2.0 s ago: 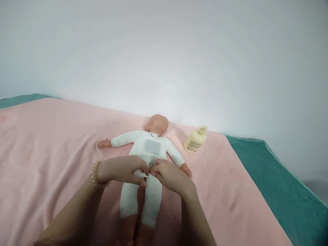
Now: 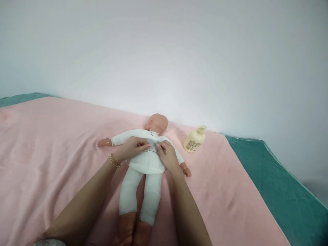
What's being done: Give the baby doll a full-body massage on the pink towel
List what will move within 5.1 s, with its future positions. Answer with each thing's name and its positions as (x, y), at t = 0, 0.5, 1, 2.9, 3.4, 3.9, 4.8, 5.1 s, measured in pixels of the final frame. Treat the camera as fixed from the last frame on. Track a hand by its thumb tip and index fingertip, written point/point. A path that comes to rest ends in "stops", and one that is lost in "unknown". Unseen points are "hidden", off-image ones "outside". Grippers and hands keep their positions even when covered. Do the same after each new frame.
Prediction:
left hand: (151, 145)/(146, 150) (152, 144)/(151, 140) (150, 141)/(150, 139) unknown
right hand: (158, 145)/(155, 149) (154, 143)/(153, 142) (153, 143)/(153, 140) (157, 161)/(150, 166) (158, 157)/(151, 161) (158, 153)/(153, 157) (156, 143)/(154, 140) (155, 143)/(153, 140)

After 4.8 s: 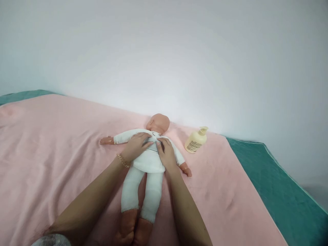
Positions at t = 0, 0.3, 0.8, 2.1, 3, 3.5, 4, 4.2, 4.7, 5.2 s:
left hand: (153, 141)/(152, 137) (153, 141)/(152, 138) (152, 141)/(153, 137) (153, 173)/(154, 170) (148, 167)/(151, 164) (150, 157)/(151, 157) (152, 149)/(150, 152) (154, 142)/(152, 145) (153, 141)/(153, 141) (152, 141)/(153, 139)
right hand: (158, 142)/(156, 139) (157, 142)/(155, 140) (156, 142)/(155, 139) (157, 161)/(152, 168) (155, 158)/(154, 166) (159, 152)/(152, 155) (159, 149)/(154, 154) (161, 143)/(157, 146) (156, 143)/(155, 141) (156, 143)/(155, 138)

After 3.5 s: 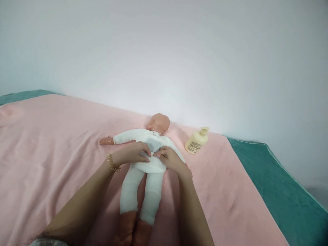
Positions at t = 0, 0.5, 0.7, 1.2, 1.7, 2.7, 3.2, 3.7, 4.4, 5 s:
left hand: (150, 158)/(151, 158) (152, 150)/(150, 153) (153, 142)/(152, 146) (153, 142)/(153, 141) (152, 142)/(153, 139) (153, 146)/(156, 140) unknown
right hand: (158, 153)/(152, 156) (159, 150)/(154, 155) (160, 144)/(156, 147) (156, 144)/(155, 142) (155, 144)/(154, 138) (157, 149)/(155, 139) (157, 171)/(153, 178) (156, 164)/(153, 172) (156, 154)/(152, 160) (156, 148)/(153, 153)

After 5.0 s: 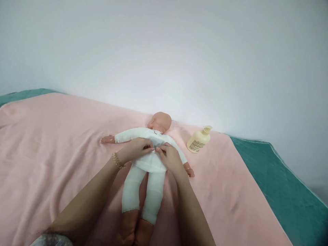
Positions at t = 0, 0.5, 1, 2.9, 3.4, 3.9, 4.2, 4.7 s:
left hand: (153, 147)/(151, 152) (153, 141)/(154, 136) (153, 140)/(154, 136) (150, 170)/(147, 170) (147, 161)/(149, 164) unknown
right hand: (158, 147)/(155, 152) (160, 142)/(158, 139) (159, 143)/(157, 137) (153, 163)/(153, 174) (156, 161)/(153, 170) (158, 154)/(151, 158) (160, 151)/(153, 155) (160, 144)/(158, 142)

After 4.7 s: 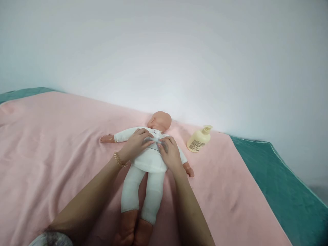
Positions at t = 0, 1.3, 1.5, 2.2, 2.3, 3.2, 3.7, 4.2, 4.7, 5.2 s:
left hand: (153, 141)/(153, 140) (152, 140)/(155, 134) (153, 140)/(154, 134) (150, 168)/(149, 171) (149, 167)/(148, 170) (146, 158)/(150, 156) (150, 151)/(151, 153) (153, 142)/(151, 146) (153, 141)/(153, 137) (153, 141)/(153, 135)
right hand: (159, 144)/(158, 142) (156, 143)/(156, 135) (156, 143)/(157, 135) unknown

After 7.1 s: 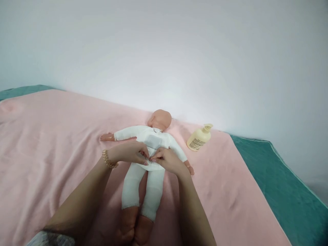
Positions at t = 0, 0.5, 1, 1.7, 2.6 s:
left hand: (148, 160)/(148, 158) (150, 155)/(150, 154) (152, 145)/(150, 149) (153, 140)/(153, 138) (153, 140)/(155, 135)
right hand: (154, 158)/(149, 162) (159, 153)/(151, 154) (158, 150)/(152, 152) (157, 141)/(156, 138) (156, 141)/(157, 133)

